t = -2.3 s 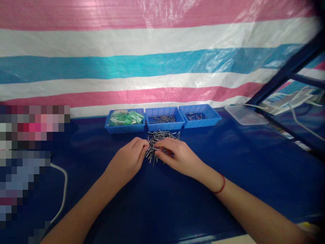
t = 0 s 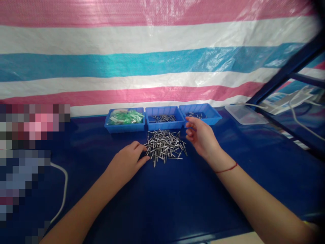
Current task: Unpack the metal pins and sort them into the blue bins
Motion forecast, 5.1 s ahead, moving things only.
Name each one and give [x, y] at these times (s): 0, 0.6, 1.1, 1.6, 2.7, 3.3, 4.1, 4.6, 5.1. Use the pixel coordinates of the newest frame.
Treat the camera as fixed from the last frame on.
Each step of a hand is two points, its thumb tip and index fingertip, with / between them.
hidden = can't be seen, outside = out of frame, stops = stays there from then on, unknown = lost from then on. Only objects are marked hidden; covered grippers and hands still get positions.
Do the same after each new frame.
metal pin: hidden hidden hidden hidden hidden hidden [156, 148] [154, 148] [158, 139]
left hand: [148, 156]/[147, 154] [144, 150]/[146, 150] [154, 150]/[152, 141] [152, 149]/[153, 148] [152, 152]/[154, 151] [151, 161]/[149, 163] [156, 152]/[158, 154] [155, 151]/[155, 152] [154, 150]/[154, 140]
right hand: [188, 120]/[187, 119] [162, 144]/[159, 141] [158, 150]/[153, 153] [156, 151]/[152, 153] [197, 109]/[194, 114] [172, 131]/[169, 132] [158, 148]/[157, 149] [158, 150]/[155, 150] [162, 141]/[158, 144]

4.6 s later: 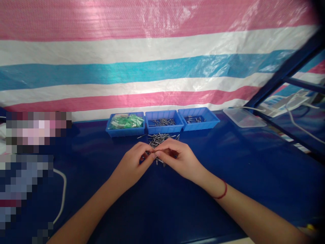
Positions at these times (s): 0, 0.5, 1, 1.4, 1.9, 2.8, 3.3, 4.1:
metal pin: [154, 152] [157, 143] [190, 118] hidden hidden hidden hidden hidden
metal pin: hidden hidden hidden hidden hidden [156, 147] [156, 150] [158, 136]
left hand: [155, 154]/[155, 156] [154, 154]/[153, 144] [154, 163]/[152, 159] [151, 162]/[150, 161] [153, 159]/[151, 160] [153, 150]/[153, 153] [156, 153]/[159, 152] [153, 154]/[152, 146]
right hand: [157, 154]/[155, 153] [161, 145]/[158, 147] [189, 119]/[186, 126] [170, 138]/[171, 144] [163, 150]/[165, 156] [160, 150]/[159, 149] [159, 152]/[156, 150] [161, 145]/[160, 150]

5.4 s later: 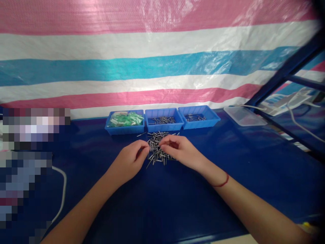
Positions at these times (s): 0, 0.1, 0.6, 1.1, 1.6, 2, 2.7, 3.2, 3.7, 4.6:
metal pin: hidden [152, 148] [155, 151] [152, 151] [175, 122] hidden hidden hidden hidden hidden
metal pin: hidden hidden hidden hidden hidden hidden [156, 153] [155, 150] [155, 150] [169, 128]
left hand: [149, 149]/[150, 151] [151, 148]/[152, 151] [156, 152]/[158, 157] [155, 153]/[154, 152] [153, 156]/[150, 153] [151, 166]/[147, 163] [152, 155]/[152, 157] [153, 151]/[154, 149] [152, 151]/[152, 151] [153, 154]/[153, 141]
right hand: [161, 147]/[160, 148] [158, 154]/[156, 151] [158, 151]/[158, 151] [161, 151]/[159, 152] [179, 123]/[180, 127] [184, 122]/[181, 123] [156, 157]/[153, 159] [154, 154]/[156, 163] [154, 154]/[153, 162] [175, 128]/[172, 134]

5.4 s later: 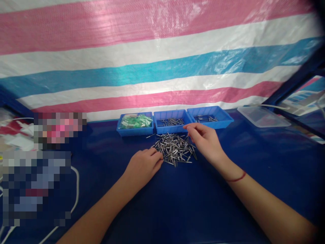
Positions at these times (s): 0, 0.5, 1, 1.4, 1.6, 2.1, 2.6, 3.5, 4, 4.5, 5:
metal pin: hidden [164, 153] [166, 153] [168, 153] [167, 151] [164, 147] [204, 115] hidden hidden hidden hidden
metal pin: hidden hidden hidden hidden hidden hidden hidden [161, 159] [165, 150] [164, 152] [163, 152]
left hand: [162, 162]/[161, 163] [161, 154]/[162, 154] [165, 154]/[164, 153] [164, 153]/[164, 152] [165, 153]/[165, 153] [160, 149]/[162, 149] [164, 160]/[161, 160] [160, 157]/[161, 158] [162, 153]/[166, 154] [167, 156]/[168, 157] [165, 155]/[164, 153]
right hand: [188, 128]/[184, 130] [168, 158]/[164, 156] [166, 159]/[164, 162] [166, 159]/[165, 162] [166, 156]/[164, 159] [169, 152]/[168, 151] [210, 113]/[210, 121] [174, 144]/[172, 146] [167, 152]/[165, 150] [168, 152]/[167, 153] [169, 154]/[166, 155]

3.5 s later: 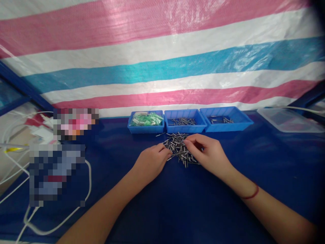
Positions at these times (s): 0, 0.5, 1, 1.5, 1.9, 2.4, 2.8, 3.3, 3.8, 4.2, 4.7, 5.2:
metal pin: [171, 157] [176, 148] [176, 150] [175, 151] [177, 138] hidden hidden hidden hidden hidden hidden hidden
metal pin: hidden hidden hidden hidden hidden hidden hidden [176, 151] [176, 151] [174, 151] [188, 125] hidden
left hand: [170, 156]/[171, 156] [174, 151]/[177, 153] [179, 155]/[180, 156] [176, 154]/[175, 152] [177, 155]/[173, 140] [173, 163]/[171, 162] [170, 159]/[170, 160] [176, 154]/[176, 156] [178, 154]/[179, 159] [177, 155]/[178, 155] [171, 152]/[174, 140] [171, 157]/[166, 156]
right hand: [186, 143]/[184, 145] [180, 150]/[177, 148] [180, 151]/[179, 152] [181, 153]/[178, 154] [183, 143]/[179, 148] [215, 123]/[211, 121] [184, 144]/[182, 145] [178, 153]/[177, 152] [178, 153]/[177, 153] [178, 153]/[178, 152] [195, 130]/[192, 133] [212, 124]/[207, 124]

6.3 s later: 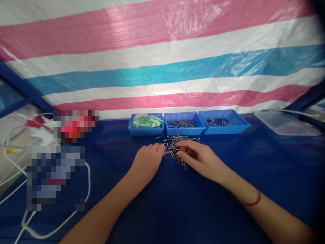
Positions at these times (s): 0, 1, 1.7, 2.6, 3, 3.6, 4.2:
metal pin: [169, 152] [177, 151] [212, 119] hidden hidden hidden hidden
metal pin: hidden hidden hidden [168, 144] [177, 149] [173, 149] hidden
left hand: [164, 153]/[162, 155] [174, 152]/[176, 151] [173, 152]/[174, 149] [166, 146]/[166, 146] [175, 152]/[177, 153] [174, 152]/[175, 151] [158, 144]/[154, 136]
right hand: [179, 153]/[175, 149] [179, 155]/[176, 156] [217, 120]/[214, 126] [184, 147]/[181, 144] [182, 150]/[179, 149] [183, 153]/[178, 153] [220, 121]/[218, 121]

